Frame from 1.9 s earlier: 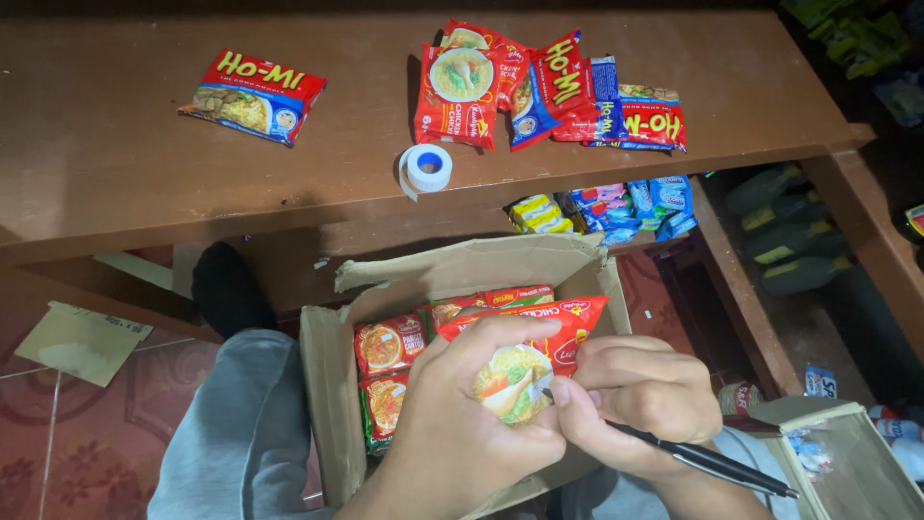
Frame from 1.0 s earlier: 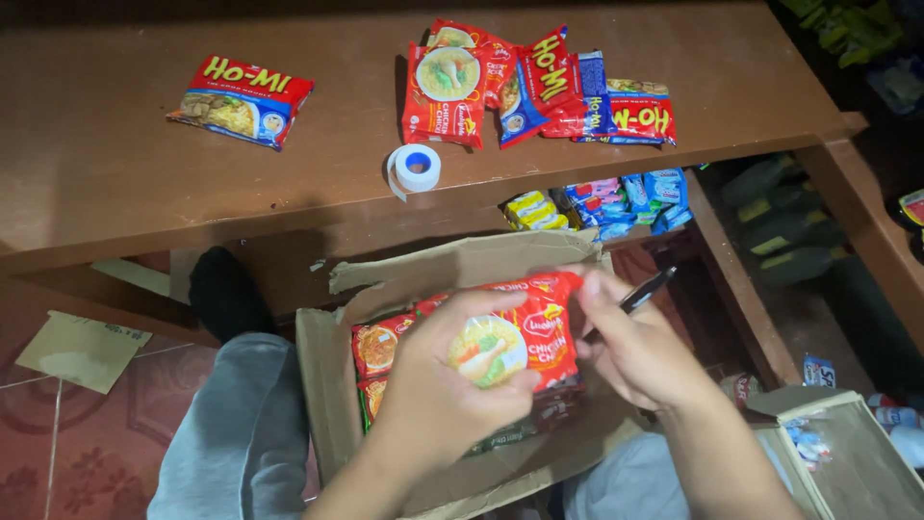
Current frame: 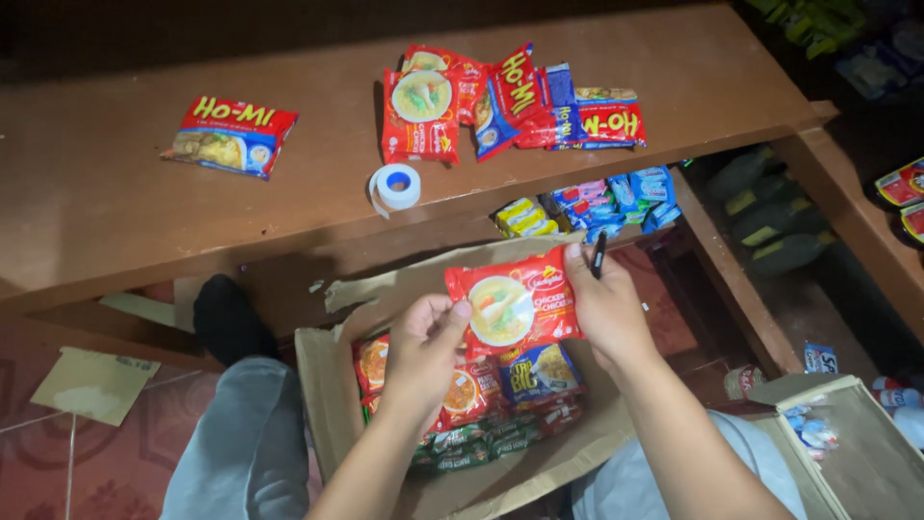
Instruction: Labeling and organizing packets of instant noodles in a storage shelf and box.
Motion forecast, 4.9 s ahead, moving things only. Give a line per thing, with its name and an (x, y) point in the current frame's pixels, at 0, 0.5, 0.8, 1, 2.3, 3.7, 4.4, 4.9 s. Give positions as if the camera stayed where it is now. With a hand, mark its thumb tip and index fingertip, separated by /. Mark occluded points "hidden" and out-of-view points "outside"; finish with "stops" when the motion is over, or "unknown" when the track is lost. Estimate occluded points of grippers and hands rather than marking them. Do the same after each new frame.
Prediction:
red Lucky Me chicken noodle packet: (515, 303) (508, 315) (510, 321) (506, 320) (527, 308) stops
black pen: (598, 259) (557, 297) (548, 313) (542, 310) (548, 266) (508, 202) (590, 301) (592, 299)
white label roll with blue core: (396, 186) (396, 186) (396, 186) (396, 186) (396, 186) (435, 220) (529, 324) (548, 319)
left hand: (464, 305)/(465, 313) (485, 328)/(486, 324) (483, 319)/(484, 316) (480, 319)/(483, 321) (529, 297)/(523, 283) (416, 235)/(407, 178) (524, 341)/(527, 313) (547, 340)/(550, 314)
right hand: (573, 246)/(554, 256) (540, 301)/(535, 316) (533, 319)/(528, 315) (530, 314)/(529, 317) (531, 260)/(525, 255) (445, 225)/(454, 221) (546, 324)/(539, 327) (558, 310)/(543, 319)

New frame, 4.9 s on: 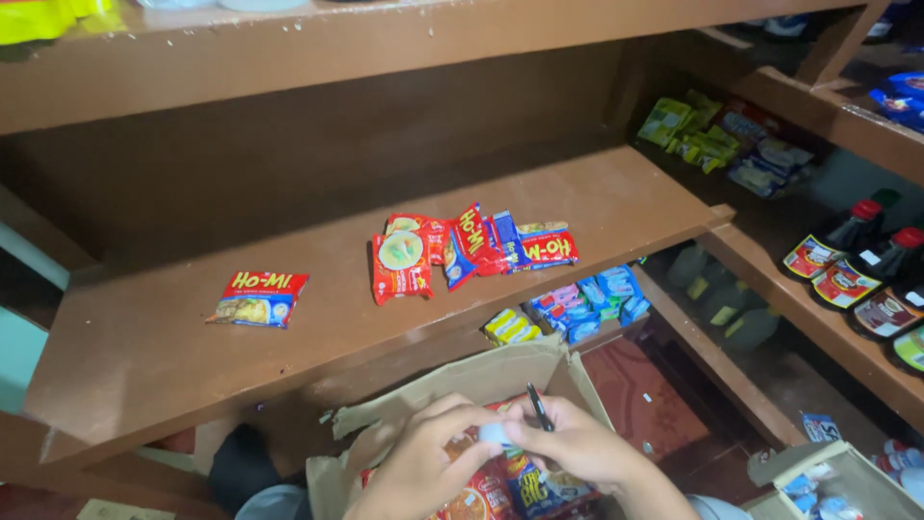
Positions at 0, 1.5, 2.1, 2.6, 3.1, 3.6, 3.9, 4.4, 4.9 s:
black pen: (540, 409) (520, 429) (520, 432) (521, 435) (523, 436) (527, 421) (536, 411) (498, 384) (346, 342)
white label roll with blue core: (494, 433) (504, 398) (504, 396) (507, 394) (507, 395) (504, 393) (503, 393) (473, 367) (344, 330)
left hand: (497, 453)/(498, 429) (479, 413)/(476, 402) (476, 411)/(474, 400) (476, 409)/(475, 398) (478, 409)/(474, 400) (466, 411)/(477, 393) (474, 410)/(476, 392) (446, 380)/(439, 372) (334, 343)/(308, 320)
right hand: (511, 424)/(503, 434) (502, 434)/(499, 400) (501, 433)/(495, 399) (503, 430)/(496, 398) (505, 431)/(497, 402) (505, 426)/(500, 396) (504, 421)/(503, 396) (465, 388)/(484, 355) (337, 343)/(357, 310)

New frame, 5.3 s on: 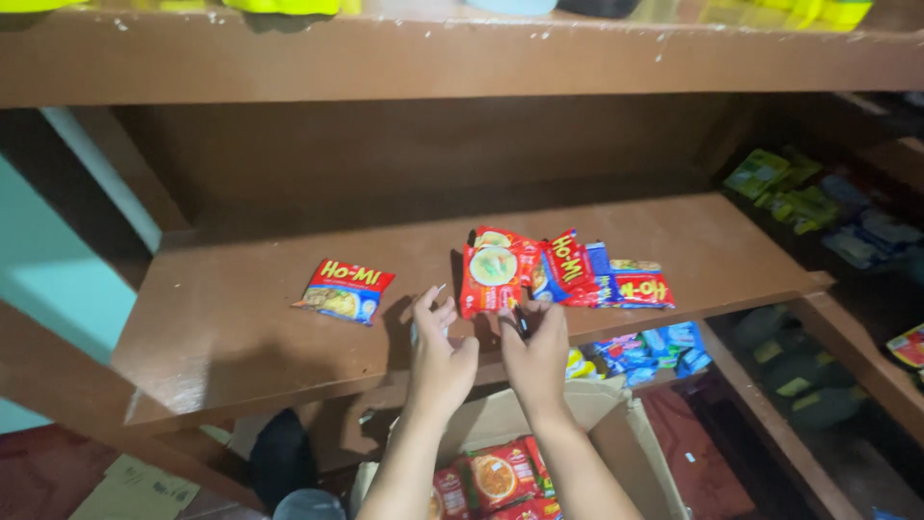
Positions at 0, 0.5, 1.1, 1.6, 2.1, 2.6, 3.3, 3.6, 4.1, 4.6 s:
black pen: (518, 321) (536, 303) (621, 396) (654, 442) (645, 436) (600, 448) (587, 454) (585, 456) (616, 436) (605, 443)
red Lucky Me chicken noodle packet: (491, 279) (495, 287) (564, 427) (599, 462) (596, 457) (563, 461) (560, 459) (562, 463) (574, 481) (571, 481)
left hand: (465, 337)/(433, 292) (494, 312)/(465, 272) (576, 426)/(583, 409) (591, 454)/(600, 416) (607, 492)/(595, 431) (581, 487)/(559, 430) (575, 492)/(550, 420) (584, 491)/(556, 423) (562, 462)/(562, 430) (546, 456)/(558, 425)
right hand: (503, 314)/(526, 309) (512, 311)/(527, 299) (593, 407)/(585, 385) (622, 435)/(626, 423) (615, 441)/(616, 445) (578, 455)/(586, 457) (567, 463)/(579, 460) (564, 462)/(579, 454) (570, 464)/(599, 431) (569, 453)/(592, 434)

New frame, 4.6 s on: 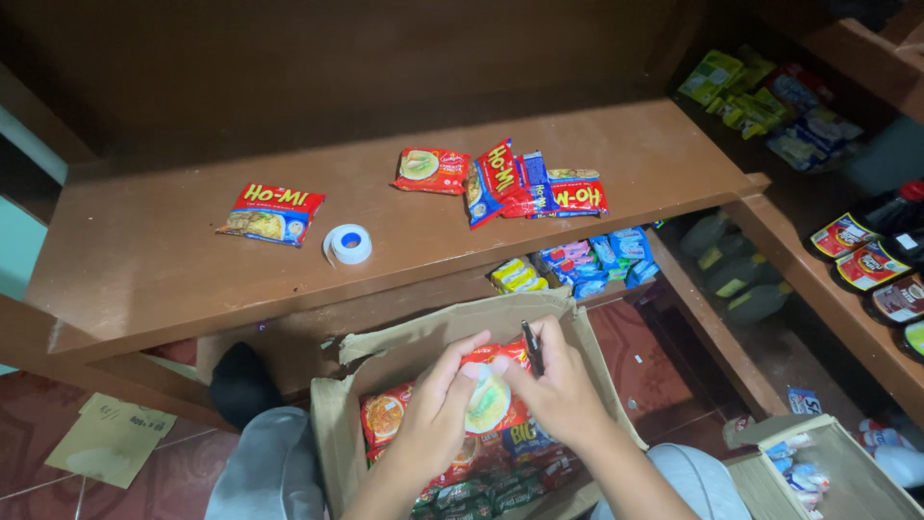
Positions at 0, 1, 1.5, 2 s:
left hand: (470, 367)/(486, 338) (494, 372)/(487, 341) (473, 364)/(487, 338) (471, 369)/(482, 333)
right hand: (497, 363)/(522, 344) (513, 348)/(521, 345) (493, 360)/(523, 342) (500, 355)/(520, 343)

